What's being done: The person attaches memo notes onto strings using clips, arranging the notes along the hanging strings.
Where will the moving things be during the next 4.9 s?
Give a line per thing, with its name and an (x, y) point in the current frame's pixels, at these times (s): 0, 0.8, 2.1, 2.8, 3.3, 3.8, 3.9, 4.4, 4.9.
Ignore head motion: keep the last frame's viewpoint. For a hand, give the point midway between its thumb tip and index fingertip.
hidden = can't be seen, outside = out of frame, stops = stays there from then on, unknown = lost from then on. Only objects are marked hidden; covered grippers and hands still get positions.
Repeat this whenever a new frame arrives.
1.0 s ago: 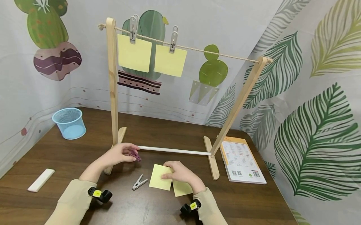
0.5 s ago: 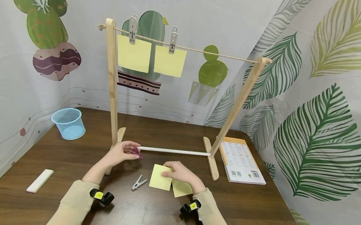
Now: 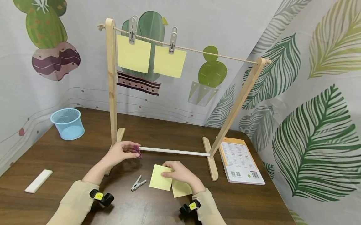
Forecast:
purple clothespin: (138, 151) (143, 147) (186, 92) (212, 41) (208, 35) (208, 46) (207, 48) stops
yellow memo note: (161, 177) (163, 172) (188, 118) (199, 84) (200, 72) stops
left hand: (140, 151) (147, 147) (189, 92) (218, 42) (217, 28) (217, 35) (217, 37) (214, 39) (214, 40)
right hand: (162, 173) (164, 168) (192, 116) (204, 82) (205, 70) (204, 69) stops

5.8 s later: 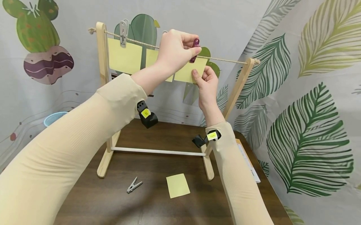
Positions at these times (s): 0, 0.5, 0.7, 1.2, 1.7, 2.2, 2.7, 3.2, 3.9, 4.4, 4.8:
left hand: (201, 42) (200, 43) (199, 43) (198, 43) (196, 45) (193, 53) (179, 74) (165, 102) (150, 130) (150, 145) (150, 154)
right hand: (196, 67) (196, 69) (196, 69) (196, 71) (195, 74) (195, 81) (191, 93) (185, 116) (177, 144) (176, 155) (172, 168)

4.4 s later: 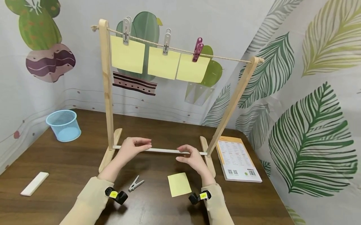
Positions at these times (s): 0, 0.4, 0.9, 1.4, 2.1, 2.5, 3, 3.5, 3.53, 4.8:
gray clothespin: (135, 184) (135, 184) (135, 184) (135, 184) (135, 184) (135, 184) (135, 185) (137, 179) (137, 179) (137, 175)
yellow memo note: (179, 184) (179, 184) (179, 184) (178, 181) (176, 177) stops
left hand: (151, 144) (151, 153) (148, 160) (145, 163) (140, 171) (136, 177) (137, 181) (139, 177) (140, 176) (143, 174)
right hand: (178, 154) (174, 167) (175, 181) (176, 179) (176, 175) (176, 176) (176, 176) (176, 170) stops

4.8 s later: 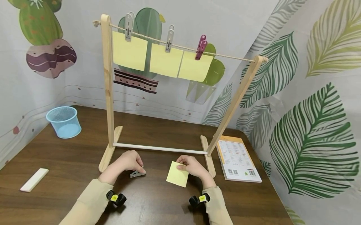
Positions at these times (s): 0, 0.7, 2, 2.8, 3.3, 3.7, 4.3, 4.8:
gray clothespin: (137, 173) (138, 174) (143, 173) (156, 160) (163, 146) (175, 134) (204, 97) (223, 67)
yellow memo note: (178, 174) (178, 174) (178, 173) (179, 170) (183, 159) (190, 144) (211, 107) (219, 87)
left hand: (143, 172) (143, 176) (148, 174) (160, 161) (167, 149) (179, 137) (208, 100) (229, 67)
right hand: (177, 167) (177, 166) (179, 166) (180, 163) (188, 154) (197, 140) (220, 106) (231, 85)

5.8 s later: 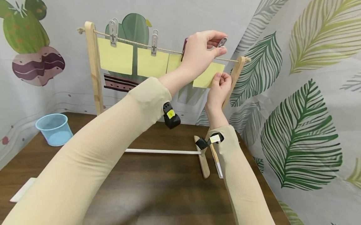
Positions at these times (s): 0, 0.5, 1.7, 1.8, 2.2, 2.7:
gray clothespin: (221, 44) (221, 51) (216, 54) (215, 54) (216, 52) (215, 51)
left hand: (229, 42) (229, 42) (222, 45) (222, 45) (221, 46) (218, 47)

